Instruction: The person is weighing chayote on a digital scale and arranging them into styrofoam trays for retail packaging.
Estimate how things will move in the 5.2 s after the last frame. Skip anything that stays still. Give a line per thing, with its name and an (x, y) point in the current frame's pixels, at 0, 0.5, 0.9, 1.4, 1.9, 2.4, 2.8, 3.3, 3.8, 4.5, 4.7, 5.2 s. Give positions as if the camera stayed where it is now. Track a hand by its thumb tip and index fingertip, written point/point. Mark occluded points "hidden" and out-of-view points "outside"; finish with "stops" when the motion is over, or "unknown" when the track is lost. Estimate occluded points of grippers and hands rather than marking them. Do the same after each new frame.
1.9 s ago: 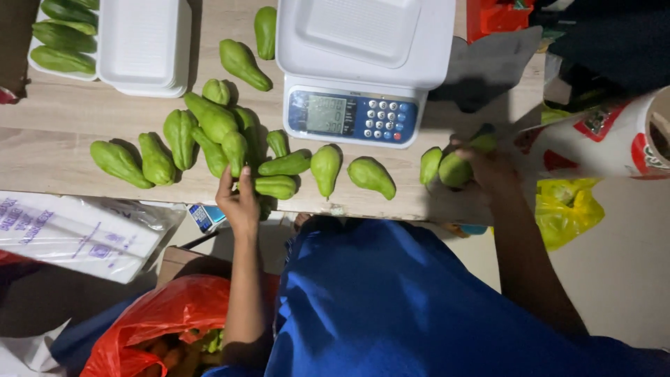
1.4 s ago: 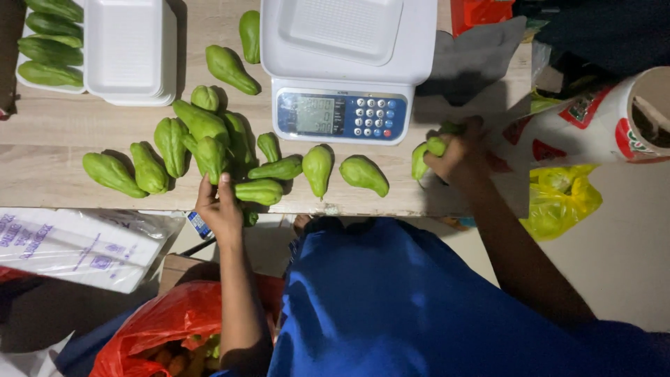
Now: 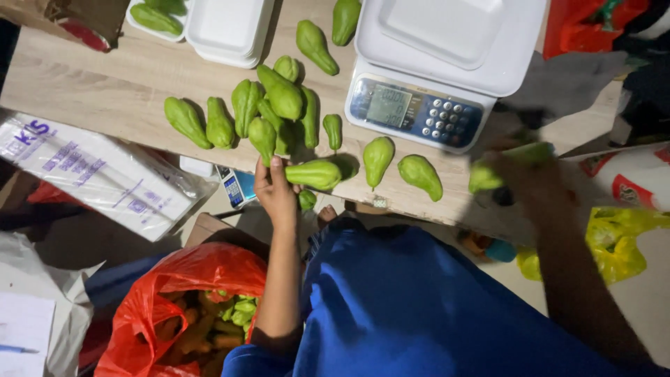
long ridged chayote: (313, 174) (401, 148) (426, 133) (443, 152) (456, 129) (451, 122) (433, 36) outside outside (413, 4) (423, 7) outside
long pale chayote: (502, 168) (428, 174) (435, 164) (464, 157) (481, 145) (478, 140) (494, 131) (510, 149) (512, 152) (518, 153) stops
small light green chayote: (263, 138) (357, 110) (398, 111) (440, 131) (370, 162) (391, 142) (393, 102) (395, 65) (395, 61) (377, 60) (378, 67) (416, 37)
small stubby chayote: (306, 199) (381, 180) (378, 186) (375, 193) (372, 200) (410, 196) (390, 135) (372, 80) (376, 77) (384, 63) (386, 59) (391, 49)
small slender green chayote: (536, 154) (464, 155) (477, 156) hidden hidden hidden (482, 94) (501, 113) (503, 117) (510, 118) stops
white styrofoam tray: (440, 26) (440, 26) (440, 26) (440, 26) (440, 26) (440, 26) (440, 26) (440, 26) (444, 22) (440, 24) (450, 7) (446, 13)
left hand: (275, 159)/(280, 154) (362, 141)/(356, 123) (391, 142)/(389, 124) (434, 152)/(426, 144) (363, 128)/(380, 142) (443, 171)/(418, 153) (418, 78)/(412, 102) (408, 19)/(398, 41) (405, 14)/(391, 28) (379, 17)/(372, 12) (387, 20)/(379, 26) (433, 7)/(412, 12)
right hand: (489, 160)/(493, 151) (429, 152)/(420, 145) (467, 140)/(429, 129) (496, 132)/(451, 114) (525, 115)/(478, 100) (524, 117)/(489, 107) (538, 117)/(513, 96) (555, 145)/(533, 116) (558, 148)/(535, 120) (562, 148)/(536, 127) stops

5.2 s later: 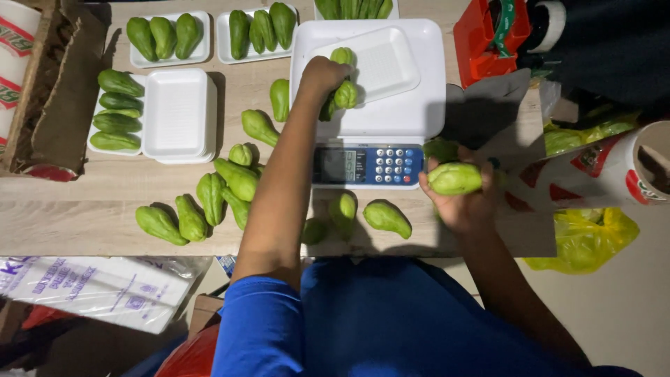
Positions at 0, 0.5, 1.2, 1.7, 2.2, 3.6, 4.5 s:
long pale chayote: (455, 178) (455, 178) (411, 214) (387, 207) (369, 172) (357, 58) (354, 66)
small light green chayote: (345, 94) (342, 95) (348, 247) (319, 268) (300, 271) (297, 285) (294, 285)
small stubby chayote: (328, 109) (330, 163) (335, 259) (315, 285) hidden hidden hidden
small slender green chayote: (440, 150) (439, 150) (382, 198) (333, 213) (313, 216) (305, 227) (299, 227)
left hand: (350, 69)/(337, 75) (341, 65)/(328, 75) (370, 204)/(379, 198) (329, 228)/(342, 214) (311, 230)/(325, 217) (305, 242)/(319, 232) (301, 241)/(315, 231)
right hand: (487, 166)/(463, 154) (484, 170)/(463, 156) (414, 204)/(382, 195) (390, 181)/(371, 188) (384, 174)/(378, 173) (354, 65)/(365, 32) (373, 71)/(396, 40)

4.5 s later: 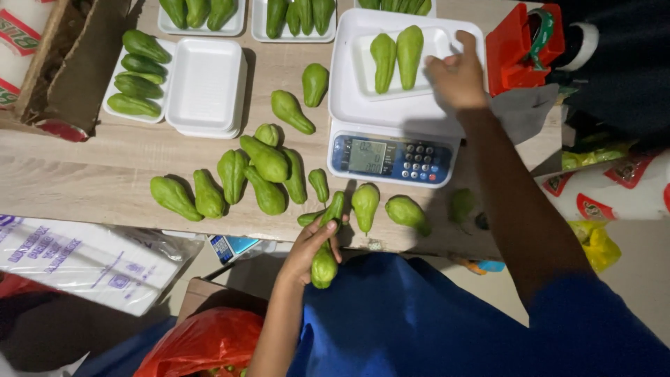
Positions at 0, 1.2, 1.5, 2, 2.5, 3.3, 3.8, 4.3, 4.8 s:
plump pale chayote: (365, 205) (364, 198) (369, 198) (445, 55) (432, 58) stops
small light green chayote: (323, 268) (299, 258) (289, 264) (293, 253) (285, 257) (289, 254) (353, 241) (385, 258) (378, 202)
small stubby chayote: hidden (304, 274) (296, 280) (299, 270) (292, 273) (294, 271) (338, 253) (375, 260) (365, 199)
small slender green chayote: (333, 210) (296, 204) (285, 211) (293, 201) (283, 204) (288, 201) (346, 192) (357, 196) (337, 205)
left hand: (336, 224)/(347, 216) (292, 215)/(309, 206) (279, 218)/(297, 210) (289, 209)/(309, 206) (278, 212)/(297, 208) (284, 212)/(301, 205) (354, 203)/(345, 192) (370, 208)/(366, 196) (343, 223)/(327, 199)
right hand: (431, 60)/(456, 32) (358, 215)/(366, 184) (361, 211)/(366, 174) (440, 60)/(454, 32) (420, 64)/(442, 36) (420, 152)/(427, 131) (354, 226)/(344, 207) (377, 245)/(368, 242) (365, 219)/(364, 195)

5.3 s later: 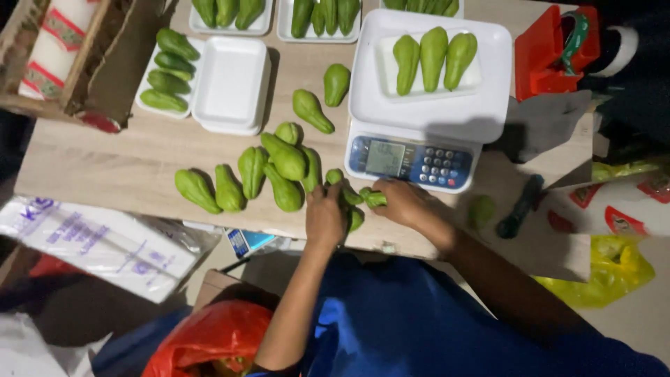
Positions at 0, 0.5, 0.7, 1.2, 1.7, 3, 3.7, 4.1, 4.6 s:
long ridged chayote: (406, 62) (406, 62) (406, 62) (406, 62) (406, 62) (355, 59) (130, 160) (115, 185) (101, 165)
long pale chayote: (433, 57) (433, 57) (433, 57) (433, 57) (433, 57) (384, 47) (140, 129) (126, 162) (121, 154)
plump pale chayote: (460, 59) (460, 59) (460, 59) (460, 59) (460, 59) (420, 45) (156, 107) (141, 147) (141, 150)
small light green chayote: (376, 198) (386, 200) (388, 199) (397, 192) stops
white styrofoam tray: (428, 65) (428, 65) (428, 65) (428, 65) (428, 65) (381, 56) (154, 137) (135, 169) (131, 161)
long-necked chayote: (311, 110) (311, 110) (311, 110) (316, 113) (328, 134) stops
teardrop-shaped chayote: (336, 83) (336, 83) (336, 83) (336, 83) (336, 78) hidden (338, 100) stops
left hand: (343, 211)/(339, 183) (346, 210)/(345, 185) (331, 160)/(323, 145) (306, 101)/(293, 74) (338, 98)/(337, 58) (319, 43)/(319, 52) (108, 180)/(120, 174) (94, 199)/(103, 193) (77, 187)/(81, 182)
right hand: (373, 209)/(372, 193) (389, 213)/(389, 187) (394, 213)/(391, 190) (391, 209)/(397, 184) (473, 99)/(483, 90) (442, 77)/(445, 62) (326, 115)/(305, 101) (351, 109)/(346, 105) (372, 118)/(368, 110)

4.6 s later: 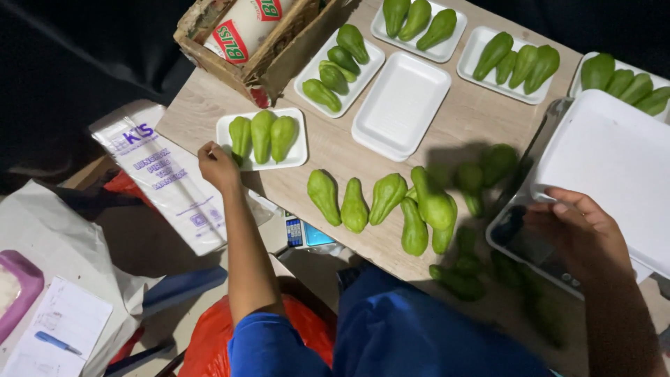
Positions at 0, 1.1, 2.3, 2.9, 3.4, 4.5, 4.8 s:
curved pear-shaped chayote: (545, 316) (545, 316) (545, 316) (552, 311) (603, 293) outside outside
small chayote with thin stem: hidden hidden (639, 349) (626, 337) stops
white styrofoam tray: (402, 104) (403, 104) (624, 180) (655, 205) stops
left hand: (212, 149)/(214, 144) (357, 120)/(351, 118) (606, 121)/(630, 123) (589, 169)/(595, 172) (449, 252)/(450, 252) (456, 297)/(457, 273) (452, 301)/(452, 276)
right hand: (558, 209)/(548, 195) (628, 257)/(612, 244) outside/(662, 344) (547, 331)/(569, 301) (602, 321)/(612, 311) (588, 253)/(609, 228) (476, 273)/(457, 256)

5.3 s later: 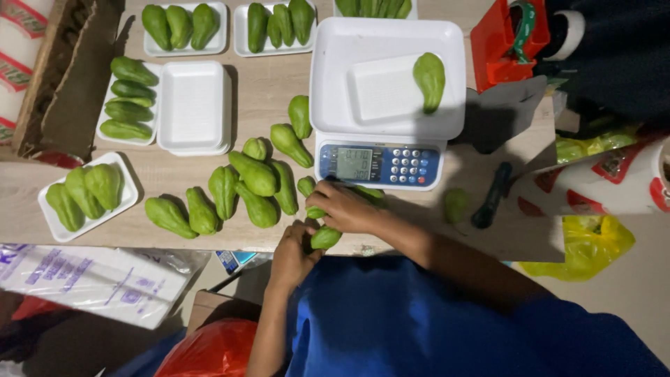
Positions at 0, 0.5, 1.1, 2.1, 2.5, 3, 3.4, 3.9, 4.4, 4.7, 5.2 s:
dark green tapered chayote: (325, 237) (348, 165) (399, 88) stops
small light green chayote: (370, 194) (370, 194) (370, 194) (370, 194) (370, 194) (370, 194) (370, 194) (370, 194) (377, 200) (375, 198) (337, 115)
small slender green chayote: (317, 209) (379, 199) (406, 201) (399, 196) (397, 195) (405, 188) (406, 195) (383, 204) (388, 207) (401, 203) (416, 109)
left hand: (323, 252)/(312, 232) (358, 170)/(341, 138) (405, 80)/(385, 70) (402, 81)/(387, 70) (399, 84)/(381, 70) (387, 85)/(374, 71) (286, 152)/(286, 152) (356, 210)/(356, 188) (370, 211)/(375, 188) (375, 205)/(373, 186) (348, 132)/(330, 95)
right hand: (323, 218)/(305, 206) (379, 213)/(376, 183) (403, 213)/(408, 183) (397, 208)/(402, 180) (395, 208)/(401, 179) (400, 199)/(414, 170) (397, 191)/(399, 180) (372, 210)/(376, 188) (373, 207)/(373, 193) (377, 211)/(379, 185) (408, 124)/(405, 89)

